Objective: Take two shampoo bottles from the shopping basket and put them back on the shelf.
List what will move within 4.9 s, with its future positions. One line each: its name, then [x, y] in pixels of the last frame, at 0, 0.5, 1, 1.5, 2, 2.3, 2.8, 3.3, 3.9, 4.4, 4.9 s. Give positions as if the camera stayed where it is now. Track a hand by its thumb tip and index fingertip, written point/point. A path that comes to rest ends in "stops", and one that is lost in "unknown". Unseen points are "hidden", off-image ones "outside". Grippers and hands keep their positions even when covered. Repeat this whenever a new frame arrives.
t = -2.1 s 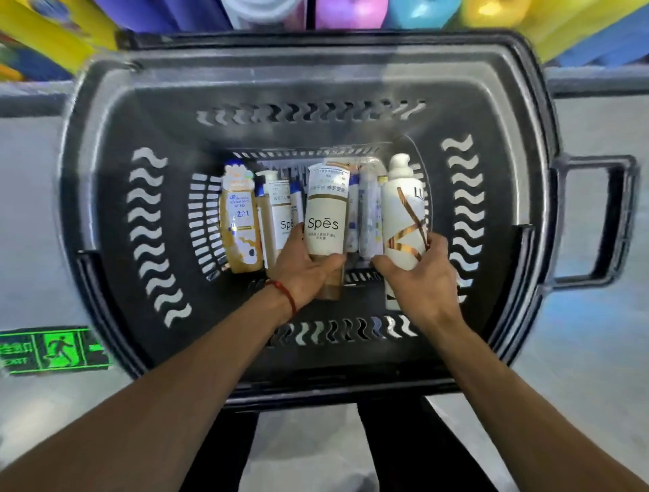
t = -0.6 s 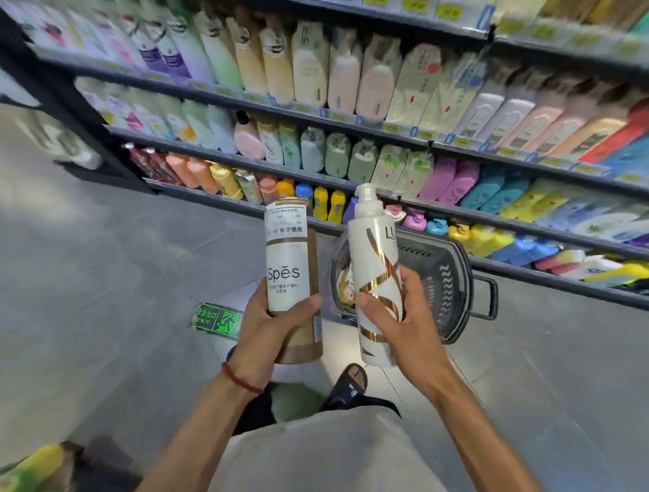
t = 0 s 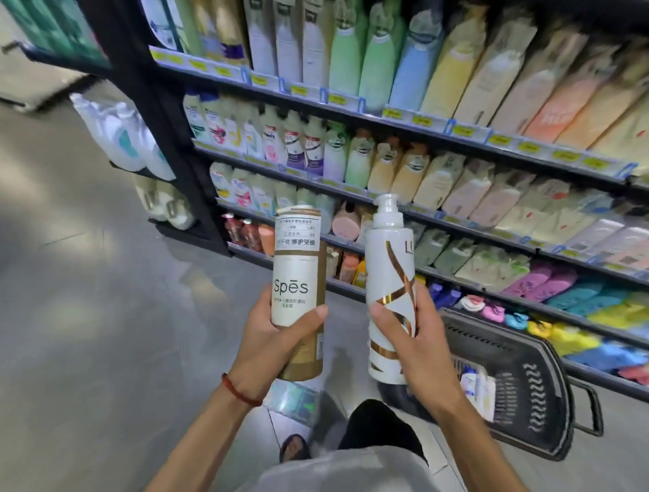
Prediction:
brown Spes pump bottle with white label: [298, 294] [243, 136] [211, 23] outside outside outside outside outside outside outside outside
white LUX pump bottle with gold ribbons: [391, 294] [303, 132] [269, 19] outside outside outside outside outside outside outside outside
left hand: [326, 315]/[307, 290] [260, 142]/[251, 135] [221, 28]/[217, 24] outside outside outside outside outside outside outside outside
right hand: [373, 310]/[386, 275] [292, 145]/[305, 137] [256, 26]/[274, 17] outside outside outside outside outside outside outside outside

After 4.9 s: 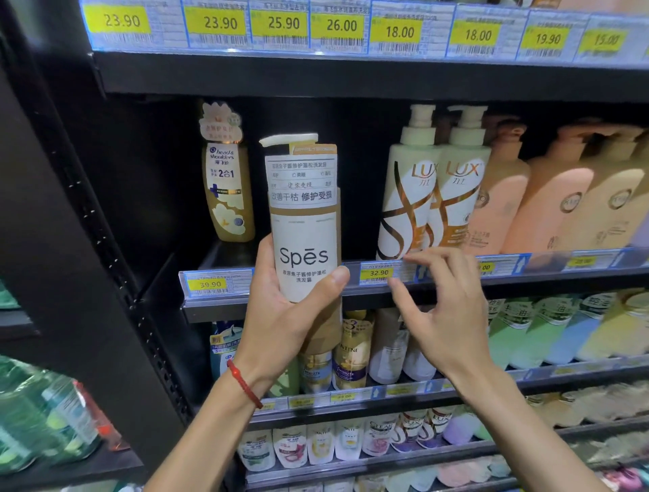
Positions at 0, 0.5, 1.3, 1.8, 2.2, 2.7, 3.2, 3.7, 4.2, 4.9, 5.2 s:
brown Spes pump bottle with white label: [305, 249] [332, 208] [349, 200] [341, 199] [352, 198] [353, 198] [353, 198] [353, 198] hidden hidden hidden
left hand: [345, 276]/[307, 234] [373, 238]/[323, 185] [382, 228]/[341, 192] [374, 228]/[329, 208] [385, 228]/[339, 213] [378, 252]/[326, 212] [369, 424]/[355, 364] outside outside outside outside
right hand: [398, 277]/[412, 258] [397, 298]/[411, 259] [397, 299]/[415, 255] [399, 296]/[422, 255] [399, 296]/[422, 255] [404, 299]/[422, 256] [442, 397]/[457, 346] outside outside outside outside

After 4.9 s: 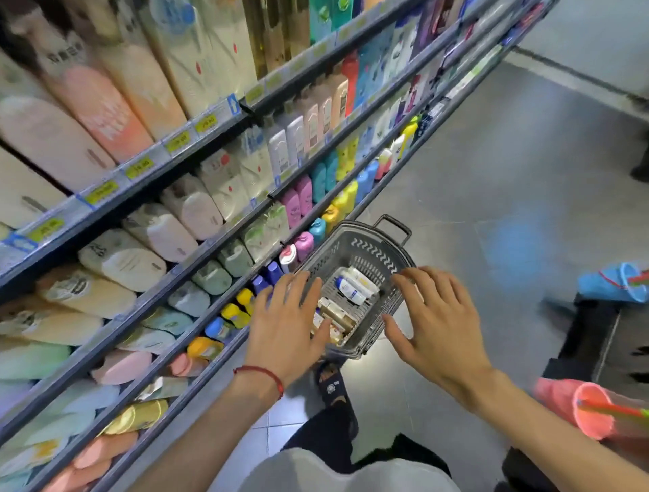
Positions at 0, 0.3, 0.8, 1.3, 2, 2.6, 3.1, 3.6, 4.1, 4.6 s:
brown Spes pump bottle with white label: [336, 312] [336, 312] [336, 312] [336, 312] [336, 312] [337, 309] [346, 298] [350, 297] [364, 276] [377, 240]
gold Head & Shoulders bottle with blue pump: [327, 328] [327, 328] [327, 328] [327, 328] [327, 328] [327, 328] [320, 323] [326, 324] [339, 296] [351, 279]
left hand: [325, 322]/[310, 287] [330, 265]/[313, 243] [352, 251]/[330, 241] [346, 291]/[330, 288] [333, 313]/[321, 311] [331, 317]/[320, 318] [329, 323]/[319, 326] [335, 323]/[322, 327] [350, 291]/[338, 298] [367, 277]/[350, 273]
right hand: [389, 312]/[402, 282] [384, 246]/[391, 224] [387, 229]/[375, 213] [370, 269]/[361, 255] [337, 310]/[335, 299] [339, 319]/[339, 307] [349, 310]/[346, 295] [350, 308]/[352, 295] [362, 291]/[366, 271] [374, 261]/[368, 237]

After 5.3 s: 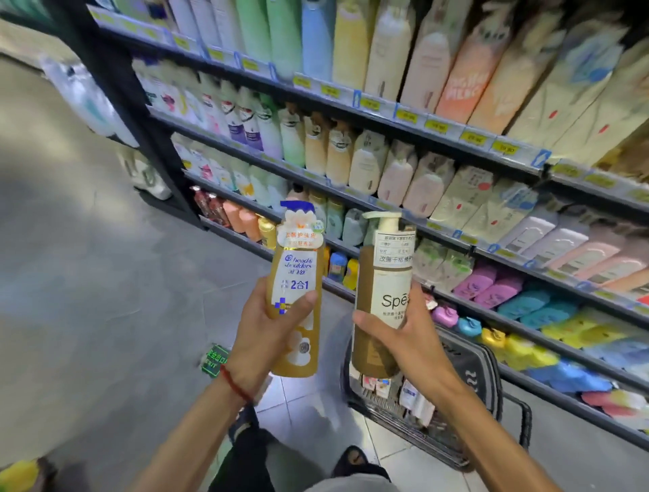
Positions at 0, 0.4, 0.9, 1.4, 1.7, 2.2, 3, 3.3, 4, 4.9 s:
brown Spes pump bottle with white label: [384, 299] [209, 180] [129, 42] outside outside outside outside outside outside outside
gold Head & Shoulders bottle with blue pump: [297, 292] [142, 189] [67, 47] outside outside outside outside outside outside outside
left hand: [313, 296]/[297, 280] [151, 190]/[147, 179] [63, 39]/[76, 41] outside outside outside outside outside outside outside
right hand: [356, 315]/[384, 272] [191, 199]/[235, 172] [119, 66]/[149, 41] outside outside outside outside outside outside outside

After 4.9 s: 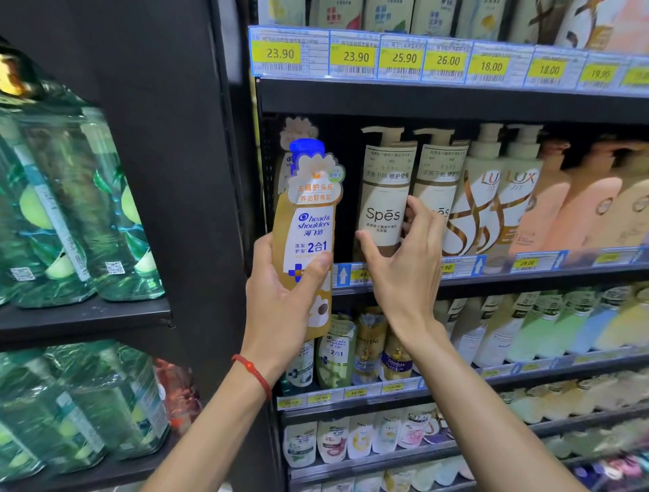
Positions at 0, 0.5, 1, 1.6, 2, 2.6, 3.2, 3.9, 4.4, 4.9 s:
gold Head & Shoulders bottle with blue pump: [305, 243] [312, 224] [345, 189] [324, 202] [322, 198] [329, 197] [328, 199] [328, 199] hidden hidden
left hand: [327, 254]/[303, 233] [333, 241]/[302, 214] [369, 214]/[329, 177] [346, 223]/[312, 205] [343, 217]/[317, 210] [342, 226]/[321, 214] [351, 306]/[337, 257] outside/[508, 446] outside outside
right hand: [363, 230]/[411, 199] [385, 272]/[401, 248] [389, 295]/[401, 258] [388, 293]/[402, 257] [388, 293]/[402, 258] [388, 292]/[402, 256] [418, 311]/[421, 272] outside/[585, 476] outside outside

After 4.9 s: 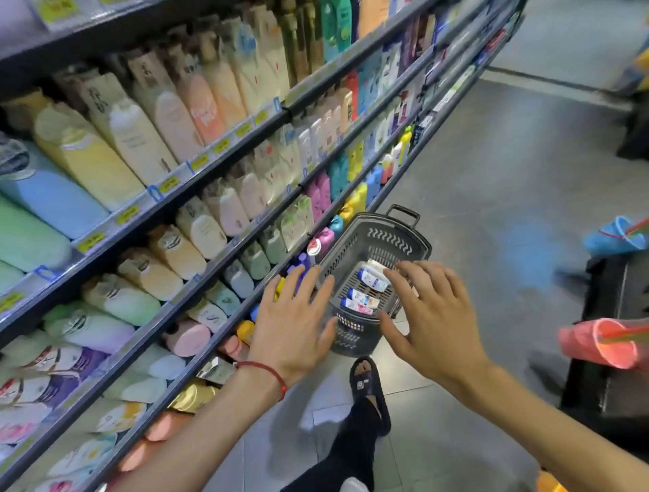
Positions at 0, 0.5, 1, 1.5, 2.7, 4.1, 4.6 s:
white Pantene bottle with gold cap: [380, 270] [380, 270] [380, 270] [380, 270] [379, 267] [394, 272] [397, 273]
left hand: [335, 317]/[326, 280] [376, 205]/[365, 188] [392, 180]/[375, 171] [386, 214]/[372, 210] [374, 278]/[365, 278] [380, 269]/[376, 272] [378, 263]/[372, 271]
right hand: [383, 311]/[393, 275] [413, 196]/[415, 181] [417, 166]/[410, 156] [407, 198]/[401, 190] [381, 273]/[384, 268] [389, 270]/[396, 271] [389, 271]/[398, 274]

